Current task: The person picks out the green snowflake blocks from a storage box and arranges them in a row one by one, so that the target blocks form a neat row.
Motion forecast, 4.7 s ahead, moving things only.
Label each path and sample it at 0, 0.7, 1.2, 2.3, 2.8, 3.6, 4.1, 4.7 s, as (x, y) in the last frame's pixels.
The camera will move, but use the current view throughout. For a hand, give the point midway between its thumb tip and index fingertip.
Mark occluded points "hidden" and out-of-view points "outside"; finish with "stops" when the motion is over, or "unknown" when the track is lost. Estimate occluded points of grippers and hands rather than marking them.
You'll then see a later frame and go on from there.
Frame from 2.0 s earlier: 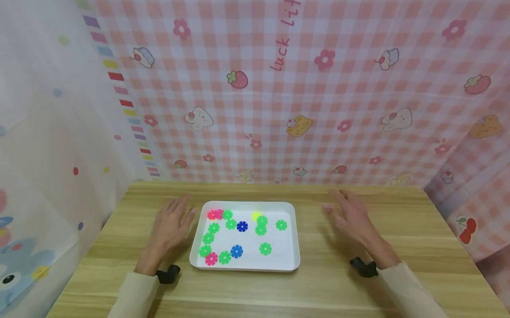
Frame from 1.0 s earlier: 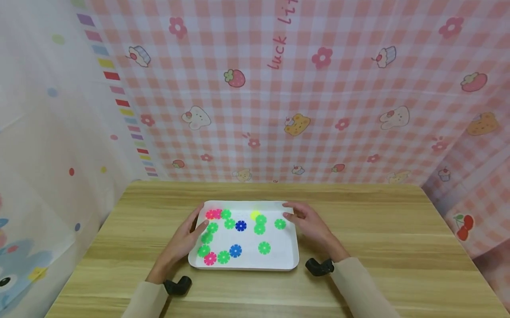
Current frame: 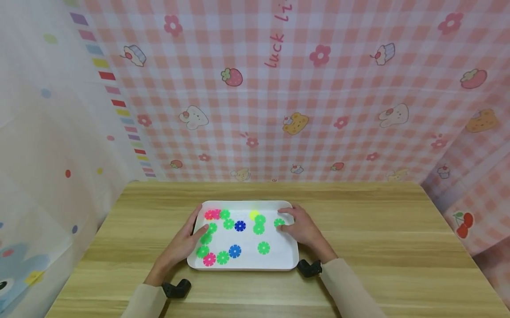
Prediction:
green snowflake block: (279, 223) (281, 225) (281, 226) (301, 208) (311, 210) (303, 206) stops
right hand: (275, 216) (277, 223) (278, 222) (299, 205) (309, 204) (300, 201) stops

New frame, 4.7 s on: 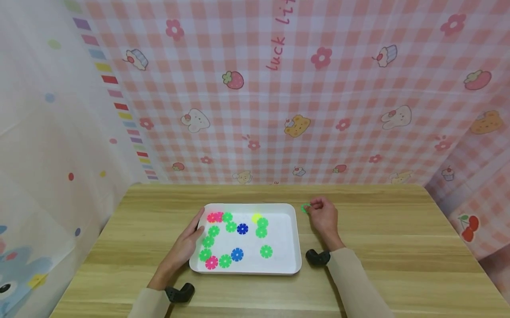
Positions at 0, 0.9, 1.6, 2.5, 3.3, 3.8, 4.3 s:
right hand: (304, 204) (293, 199) (260, 232) (264, 246) (265, 247) (264, 246) (262, 243)

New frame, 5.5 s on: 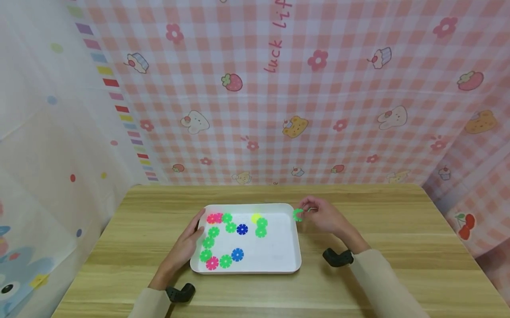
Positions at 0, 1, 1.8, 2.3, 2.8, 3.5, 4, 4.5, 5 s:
green snowflake block: (297, 215) (317, 206) stops
right hand: (294, 210) (312, 201) (313, 203) (314, 202) (314, 203) (315, 200) (305, 193) (276, 196) (258, 210)

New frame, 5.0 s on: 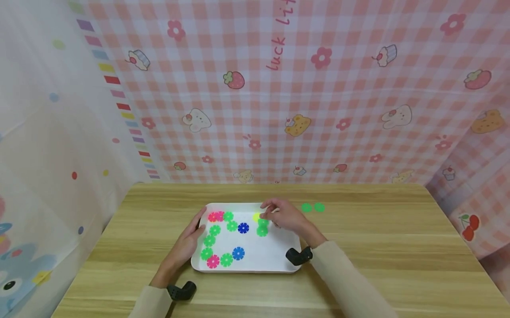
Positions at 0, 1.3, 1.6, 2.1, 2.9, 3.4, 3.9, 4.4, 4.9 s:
green snowflake block: (262, 231) (262, 231) (263, 231) (262, 230) (267, 219) (287, 211) (314, 204) (329, 204) (332, 207)
right hand: (259, 209) (261, 227) (261, 227) (261, 226) (265, 215) (284, 206) (311, 199) (326, 200) (329, 202)

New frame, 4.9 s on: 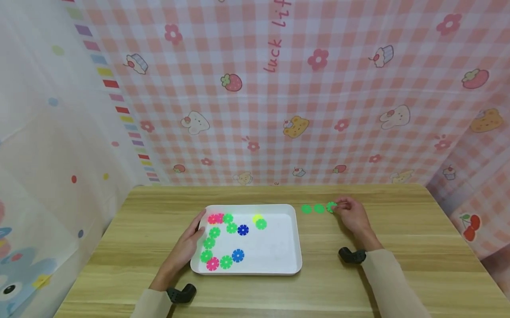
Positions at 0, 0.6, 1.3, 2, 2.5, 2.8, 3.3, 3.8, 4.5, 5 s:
right hand: (328, 203) (327, 204) (326, 204) (326, 204) (307, 196) (282, 197) (258, 213) (260, 220) stops

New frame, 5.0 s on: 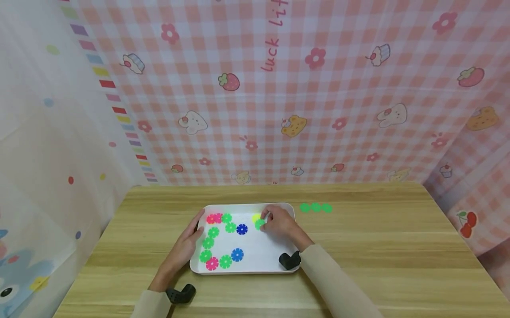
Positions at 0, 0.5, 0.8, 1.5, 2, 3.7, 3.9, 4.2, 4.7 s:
green snowflake block: (260, 224) (259, 226) (258, 226) (267, 215) (288, 205) (339, 204) stops
right hand: (260, 221) (260, 221) (259, 220) (266, 210) (287, 200) (335, 200) stops

